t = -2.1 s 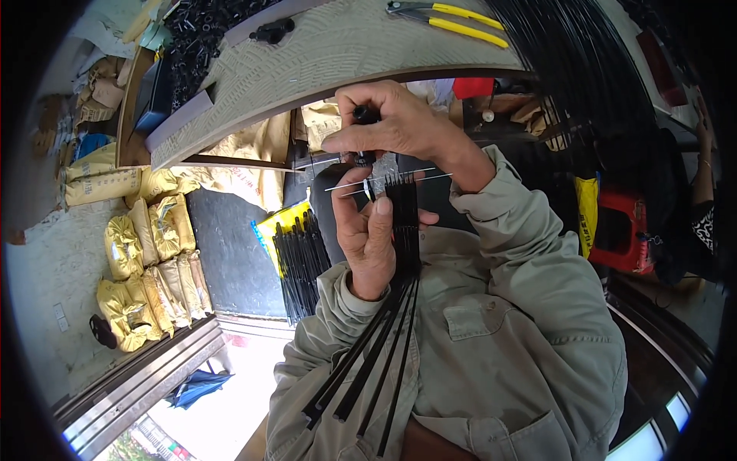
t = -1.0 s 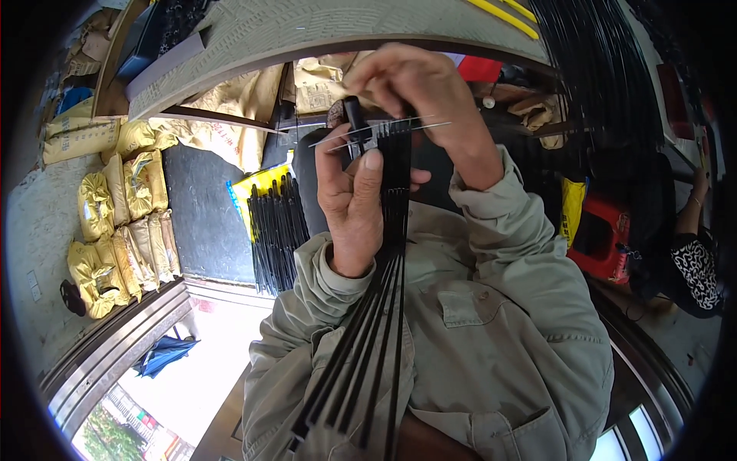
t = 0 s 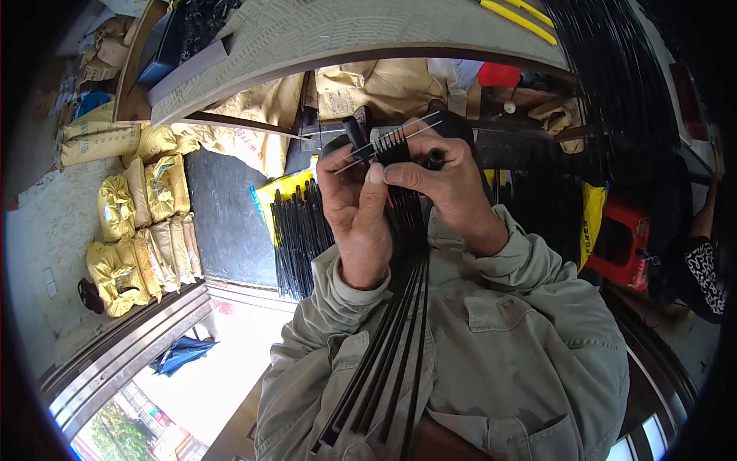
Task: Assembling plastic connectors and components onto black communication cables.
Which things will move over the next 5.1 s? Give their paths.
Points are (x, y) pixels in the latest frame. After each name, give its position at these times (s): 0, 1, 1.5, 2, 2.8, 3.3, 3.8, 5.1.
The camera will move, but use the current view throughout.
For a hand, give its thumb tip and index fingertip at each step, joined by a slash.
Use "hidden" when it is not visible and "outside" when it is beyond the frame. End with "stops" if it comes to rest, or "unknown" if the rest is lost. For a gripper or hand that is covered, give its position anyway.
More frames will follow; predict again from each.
bundle of black ribs threaded with wire: (410, 244) (414, 254) (413, 244) (403, 266) (396, 268) (403, 265) (413, 262) (283, 237)
long black plastic sleeve connector: (435, 159) (422, 178) (403, 144) (377, 102) (356, 113) (315, 133) (294, 148) (217, 200)
small black flanged plastic connector: (357, 137) (340, 152) (364, 142) (401, 152) (377, 154) hidden hidden hidden
left hand: (376, 168)/(354, 147) (344, 182)/(348, 156) (362, 168)/(362, 141) (390, 174)/(388, 156) (374, 171)/(369, 148) (334, 189)/(341, 154) (311, 198)/(339, 154) (243, 224)/(232, 207)
right hand: (387, 176)/(385, 163) (377, 193)/(379, 177) (431, 124)/(423, 121) (360, 127)/(335, 88) (350, 143)/(329, 80) (367, 187)/(379, 141) (354, 196)/(352, 195) (274, 220)/(274, 202)

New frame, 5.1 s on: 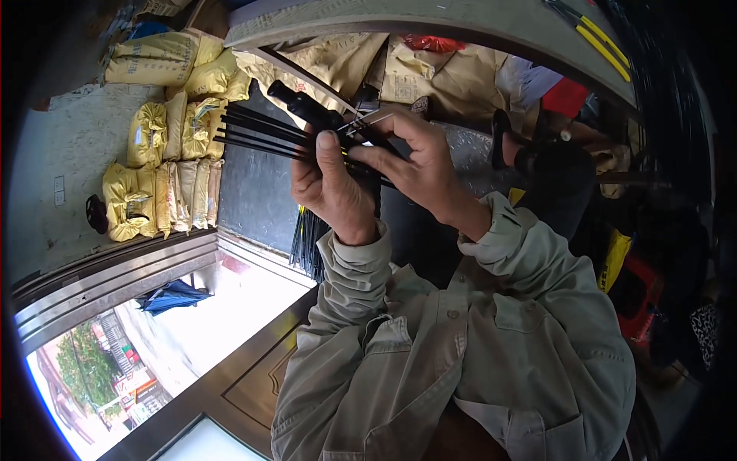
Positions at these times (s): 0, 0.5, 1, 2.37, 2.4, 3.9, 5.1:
bundle of black ribs threaded with wire: (363, 168) (368, 176) (379, 177) (372, 182) (373, 182) (321, 190) (362, 169)
long black plastic sleeve connector: (304, 107) (311, 112) (324, 113) (312, 134) (313, 134) (310, 159) (311, 133)
left hand: (326, 139)/(315, 121) (329, 147)/(328, 127) (339, 149)/(338, 130) (337, 161)/(331, 140) (337, 162)/(333, 140) (331, 179)/(346, 147) (320, 159)/(346, 126)
right hand: (359, 148)/(363, 131) (360, 154)/(366, 144) (376, 155)/(376, 145) (367, 166)/(374, 152) (367, 167)/(374, 153) (372, 196)/(389, 180) (373, 161)/(379, 134)

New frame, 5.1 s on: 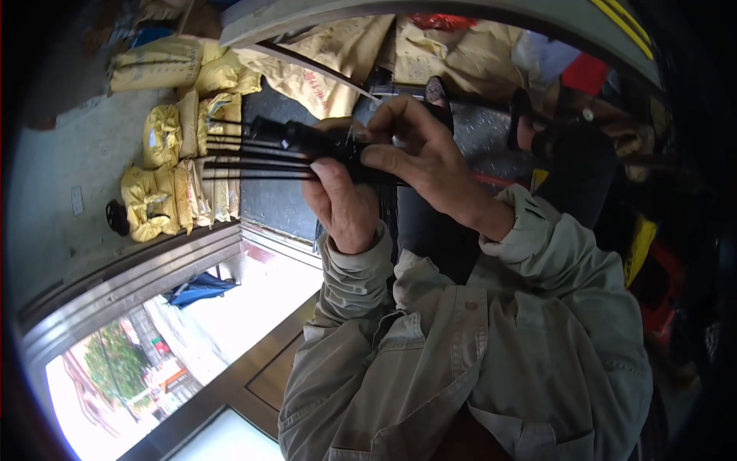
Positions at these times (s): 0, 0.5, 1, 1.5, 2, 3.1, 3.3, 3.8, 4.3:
bundle of black ribs threaded with wire: (355, 169) (350, 111) (338, 131) (336, 145) (345, 159) (312, 111) (308, 101) (309, 106) (322, 113)
long black plastic sleeve connector: (295, 137) (287, 37) (277, 56) (272, 67) (284, 94) (247, 51) (255, 46) (262, 59) (269, 60)
left hand: (305, 165)/(335, 123) (275, 78)/(313, 49) (277, 88)/(300, 61) (274, 100)/(299, 79) (286, 122)/(307, 103) (246, 76)/(272, 57) (252, 69)/(277, 52) (259, 83)/(286, 60) (269, 82)/(290, 64)
right hand: (368, 159)/(374, 128) (346, 87)/(353, 83) (334, 99)/(341, 93) (331, 113)/(341, 107) (335, 132)/(348, 128) (304, 79)/(315, 81) (297, 76)/(313, 75) (303, 85)/(316, 78) (311, 90)/(321, 84)

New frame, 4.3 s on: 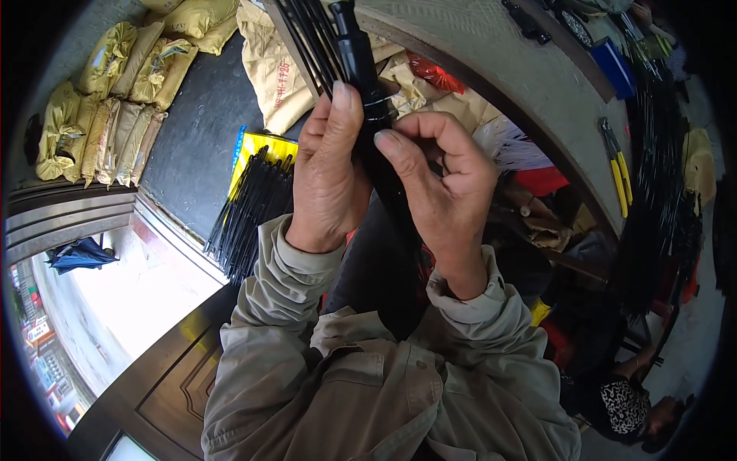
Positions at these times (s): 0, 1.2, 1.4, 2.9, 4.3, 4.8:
bundle of black ribs threaded with wire: (382, 173) (361, 229) (355, 230) (316, 246) (338, 231) (341, 246)
long black plastic sleeve connector: (356, 55) (324, 103) (313, 109) (273, 209) (353, 223) (360, 241)
left hand: (337, 87)/(374, 80) (300, 147)/(346, 130) (290, 156)/(336, 138) (263, 256)/(331, 216) (418, 263)/(404, 234) (416, 267)/(404, 246)
right hand: (384, 135)/(397, 133) (358, 202)/(375, 185) (353, 206)/(370, 188) (340, 250)/(360, 221) (399, 263)/(412, 233) (400, 271)/(411, 262)

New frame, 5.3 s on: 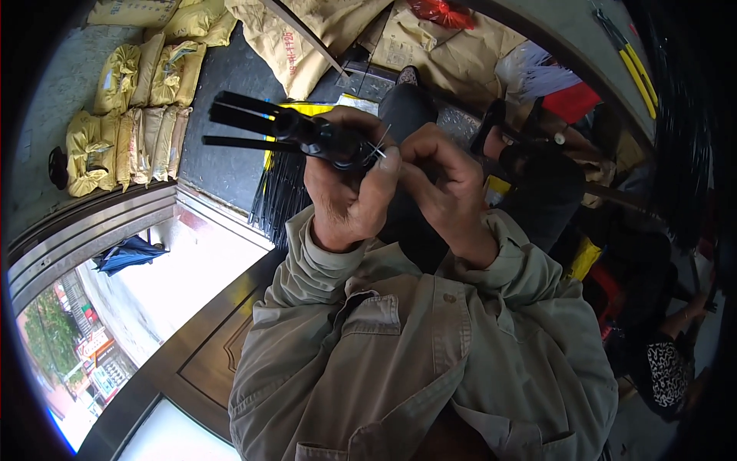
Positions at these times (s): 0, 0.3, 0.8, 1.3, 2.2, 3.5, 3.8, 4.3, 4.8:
bundle of black ribs threaded with wire: (317, 144) (316, 146) (319, 157) (418, 100) (374, 140) (428, 134) (452, 169) (428, 205) (426, 193)
long black plastic sleeve connector: (313, 134) (306, 138) (310, 147) (437, 90) (405, 142) (459, 133) (484, 171) (455, 196) (447, 182)
yellow-handled end-cutting pliers: (630, 60) (630, 60) (630, 60) (621, 50) (557, 108) (536, 173) (555, 201) (529, 228) (527, 217)
left hand: (393, 157)/(368, 123) (387, 156)/(363, 119) (390, 154)/(379, 136) (468, 130)/(461, 114) (463, 160)/(460, 142) (485, 164)/(475, 140) (497, 196)/(490, 161) (482, 262)/(514, 190) (484, 256)/(508, 179)
right hand: (394, 168)/(402, 164) (390, 170)/(400, 167) (389, 173)/(403, 148) (628, 63)/(642, 72) (490, 185)/(512, 158) (561, 158)/(574, 150) (593, 228)/(589, 198) (552, 285)/(565, 223) (558, 264)/(574, 200)

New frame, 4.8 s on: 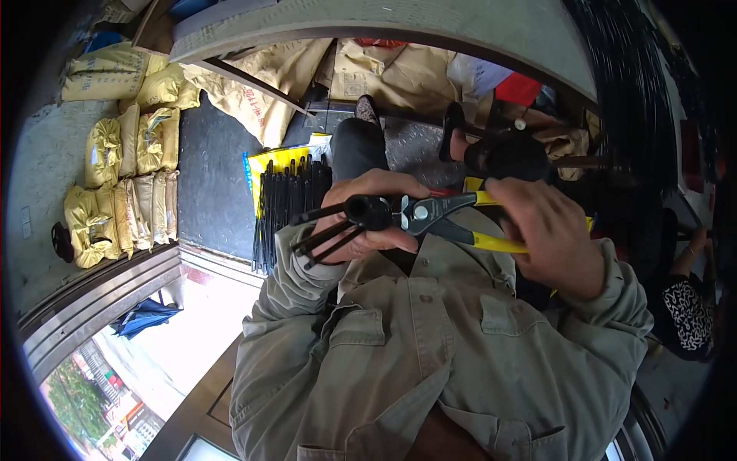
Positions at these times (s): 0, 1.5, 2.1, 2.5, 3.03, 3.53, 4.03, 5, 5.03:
bundle of black ribs threaded with wire: (351, 225) (261, 143) (319, 105) (302, 157) (285, 196) (297, 177) (285, 171) stops
long black plastic sleeve connector: (366, 212) (209, 112) (262, 35) (275, 104) (269, 162) (298, 145) (273, 132) stops
yellow-handled end-cutting pliers: (455, 219) (278, 114) (305, 78) (335, 110) (294, 147) (322, 267) (313, 153) (363, 181) (365, 184)
left hand: (413, 263)/(419, 195) (288, 132)/(240, 60) (322, 89)/(331, 66) (349, 150)/(340, 136) (345, 184)/(335, 166) (359, 173)/(355, 170) (338, 157)/(340, 157) (340, 162)/(331, 128) (344, 166)/(334, 128)
right hand: (499, 252)/(493, 193) (334, 186)/(336, 148) (359, 157)/(370, 134) (372, 174)/(388, 123) (339, 205)/(345, 147) (373, 177)/(386, 166) (425, 126)/(414, 98) (446, 149)/(436, 129) (448, 153)/(437, 132)

